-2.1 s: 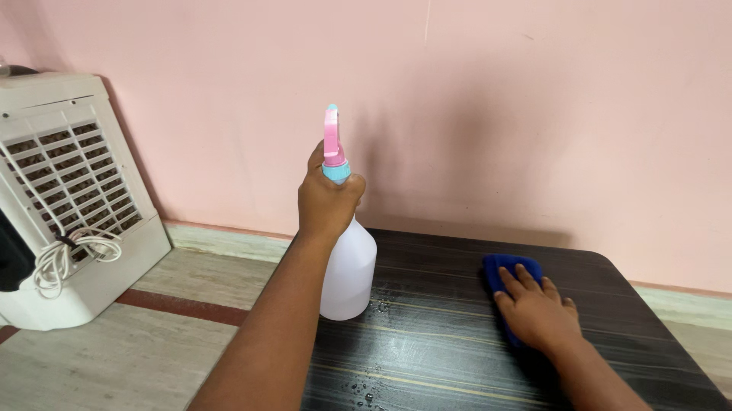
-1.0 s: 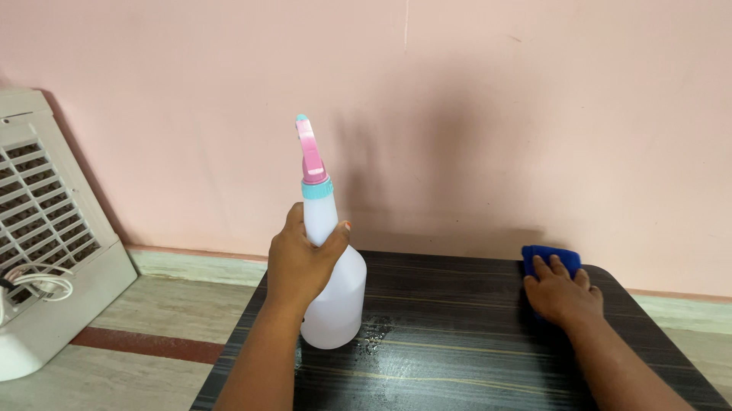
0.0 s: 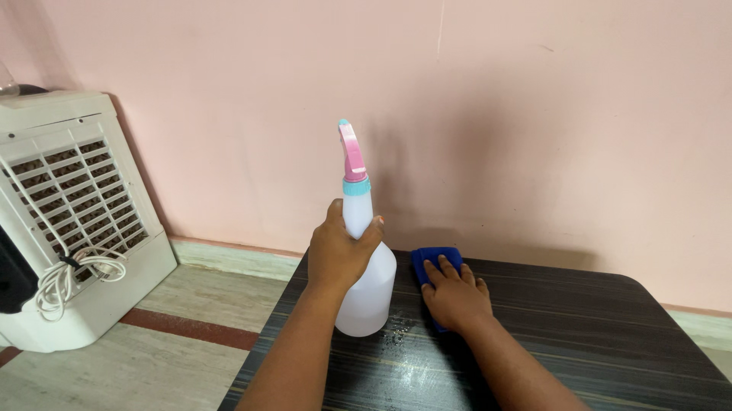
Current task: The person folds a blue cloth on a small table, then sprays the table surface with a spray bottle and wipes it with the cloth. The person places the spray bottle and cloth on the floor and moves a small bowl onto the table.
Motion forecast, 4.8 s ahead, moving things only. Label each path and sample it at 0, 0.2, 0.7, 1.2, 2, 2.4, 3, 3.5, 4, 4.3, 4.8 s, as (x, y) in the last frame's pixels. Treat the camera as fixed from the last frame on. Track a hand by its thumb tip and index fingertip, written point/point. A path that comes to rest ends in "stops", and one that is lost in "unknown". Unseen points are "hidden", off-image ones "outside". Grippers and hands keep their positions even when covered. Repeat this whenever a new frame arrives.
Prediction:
white spray bottle with pink nozzle: (361, 245) (360, 245) (361, 245) (362, 245) (363, 244) (363, 247) (364, 251) (363, 261) stops
folded blue cloth: (441, 276) (475, 273) (598, 279) (638, 288) (442, 281) (555, 289) (629, 321) (468, 341) (698, 396) outside (464, 399)
left hand: (382, 219)/(360, 218) (381, 220)/(360, 218) (382, 220)/(360, 217) (381, 219)/(360, 217) (383, 219)/(360, 218) (384, 220)/(361, 217) (383, 224)/(363, 215) (384, 232)/(360, 223) stops
right hand: (425, 285)/(430, 259) (458, 282)/(463, 257) (576, 282)/(587, 262) (597, 290)/(619, 270) (428, 296)/(431, 266) (538, 299)/(544, 271) (596, 328)/(612, 300) (456, 366)/(456, 322) outside/(669, 364) outside/(712, 406) outside/(438, 372)

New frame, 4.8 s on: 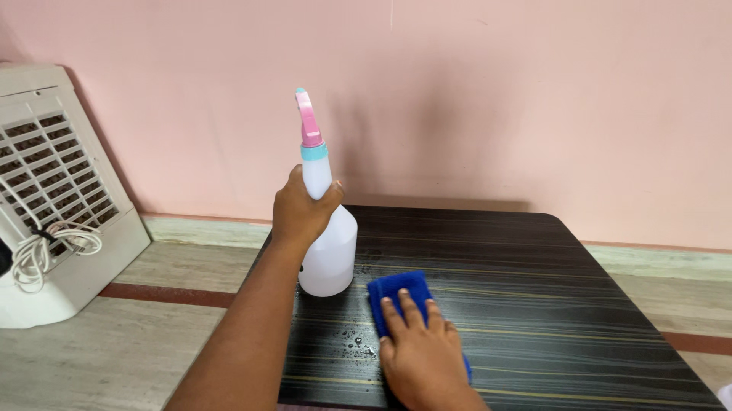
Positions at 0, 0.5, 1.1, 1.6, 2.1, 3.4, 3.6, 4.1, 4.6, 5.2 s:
white spray bottle with pink nozzle: (323, 210) (322, 210) (318, 209) (290, 189) (253, 185) (239, 174) (236, 171) (233, 179) stops
folded blue cloth: (409, 314) (372, 345) (672, 347) (491, 330) (274, 349) (326, 251) (289, 275) (366, 215) (355, 209) (276, 295)
left hand: (339, 184)/(321, 179) (339, 184)/(319, 180) (334, 181)/(316, 177) (305, 160)/(285, 151) (266, 154)/(247, 149) (253, 144)/(234, 139) (248, 142)/(230, 137) (245, 148)/(231, 146) (250, 151)/(235, 147) (247, 147)/(230, 141)
right hand: (386, 339)/(390, 298) (365, 394)/(362, 340) (634, 387)/(627, 361) (466, 355)/(469, 314) (254, 393)/(236, 351) (305, 260)/(305, 235) (272, 288)/(264, 263) (354, 220)/(355, 202) (335, 212)/(340, 194) (274, 322)/(252, 301)

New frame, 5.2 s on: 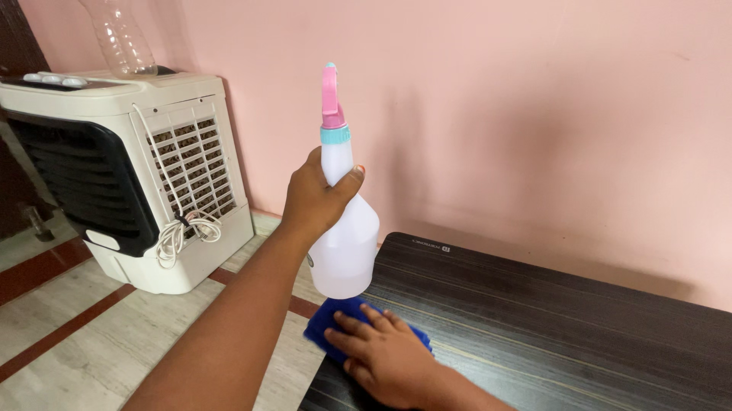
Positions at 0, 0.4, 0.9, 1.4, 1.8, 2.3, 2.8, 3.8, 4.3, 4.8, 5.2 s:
white spray bottle with pink nozzle: (341, 201) (358, 219) (374, 234) (380, 236) (377, 236) (378, 238) (378, 240) (382, 232) (384, 234) (385, 234) (373, 204)
folded blue cloth: (357, 333) (367, 380) (514, 300) (595, 304) (544, 366) outside outside outside outside outside (508, 343)
left hand: (360, 170)/(343, 161) (375, 184)/(355, 175) (392, 201)/(374, 191) (401, 210)/(383, 202) (399, 208)/(381, 200) (400, 212)/(381, 201) (401, 212)/(382, 202) (402, 207)/(382, 195) (406, 207)/(386, 196) (406, 202)/(384, 191) (392, 173)/(373, 164)
right hand: (349, 366)/(331, 333) outside/(349, 384) (506, 317)/(501, 286) (585, 326)/(588, 299) (559, 405)/(537, 364) outside (602, 375)/(600, 359) outside/(645, 363) outside outside/(373, 410) (479, 345)/(476, 311)

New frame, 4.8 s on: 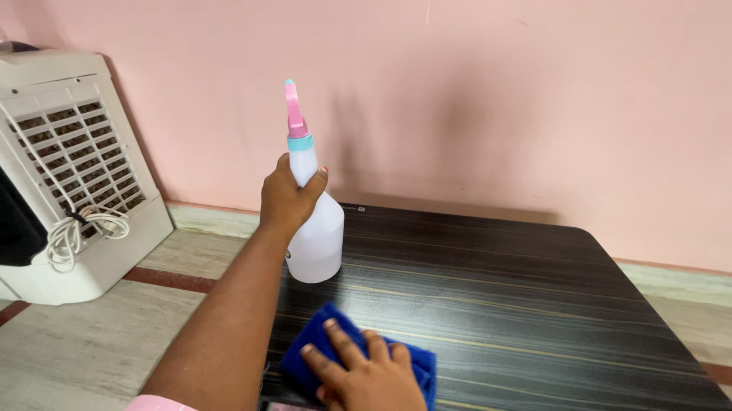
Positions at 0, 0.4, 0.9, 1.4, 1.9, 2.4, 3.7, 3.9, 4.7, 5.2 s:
white spray bottle with pink nozzle: (310, 200) (296, 174) (284, 155) (270, 159) (296, 170) (311, 181) (271, 158) (259, 156) (294, 183) (300, 181)
folded blue cloth: (357, 362) (422, 277) (380, 240) (310, 300) (373, 219) (488, 229) (432, 235) (359, 240) (514, 283) (645, 317)
left hand: (324, 169)/(305, 162) (309, 144)/(291, 138) (300, 129)/(284, 126) (282, 133)/(267, 125) (307, 147)/(296, 141) (325, 159)/(312, 154) (285, 135)/(265, 126) (273, 131)/(253, 122) (309, 155)/(289, 147) (314, 152)/(295, 145)
right hand: (325, 387)/(315, 344) (399, 283)/(396, 257) (356, 244)/(355, 224) (298, 323)/(276, 302) (347, 216)/(350, 200) (466, 222)/(475, 206) (405, 228)/(414, 210) (331, 238)/(336, 219) (482, 275)/(490, 250) (613, 305)/(631, 284)

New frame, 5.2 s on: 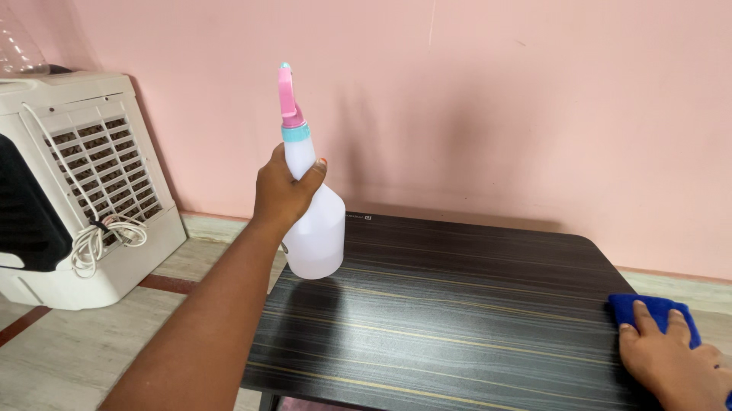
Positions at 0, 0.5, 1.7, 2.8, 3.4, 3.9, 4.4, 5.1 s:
white spray bottle with pink nozzle: (308, 191) (299, 188) (303, 212) (317, 214) (318, 213) (318, 213) (319, 212) (328, 201)
folded blue cloth: (663, 337) (496, 315) (506, 349) (634, 324) (527, 299) (492, 295) (505, 287) (601, 276)
left hand: (323, 163)/(305, 156) (312, 158)/(291, 152) (316, 182)/(298, 176) (333, 190)/(313, 186) (335, 189)/(315, 187) (336, 190)/(316, 187) (336, 190)/(315, 188) (342, 181)/(324, 179)
right hand: (628, 323)/(647, 302) (462, 305)/(471, 280) (472, 350)/(474, 318) (590, 307)/(602, 285) (490, 292)/(504, 266) (470, 288)/(479, 262) (481, 285)/(488, 259) (567, 267)/(589, 247)

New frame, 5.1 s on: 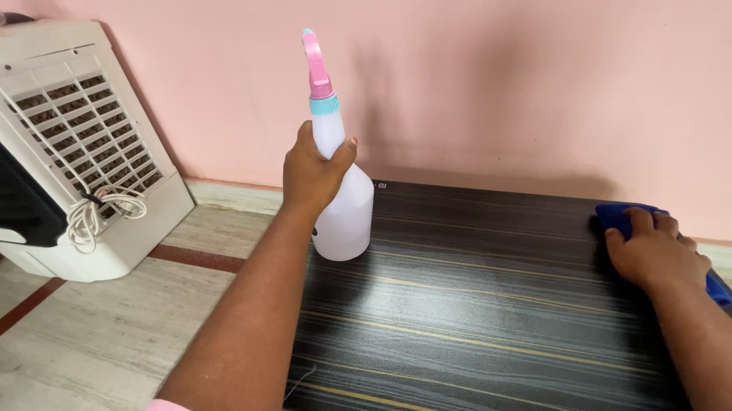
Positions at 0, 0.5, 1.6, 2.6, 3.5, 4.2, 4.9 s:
white spray bottle with pink nozzle: (336, 167) (339, 164) (337, 165) (279, 149) (296, 162) (313, 181) (341, 183)
folded blue cloth: (652, 242) (542, 228) (652, 222) (370, 199) (377, 277) (494, 203) (449, 369)
left hand: (353, 142)/(331, 141) (356, 139)/(334, 137) (352, 142)/(333, 133) (293, 124)/(273, 112) (307, 132)/(291, 125) (330, 156)/(316, 144) (358, 154)/(344, 141)
right hand: (611, 233)/(638, 209) (507, 224)/(522, 201) (622, 220)/(635, 199) (353, 216)/(340, 195) (378, 305)/(353, 280) (475, 214)/(472, 192) outside/(412, 388)

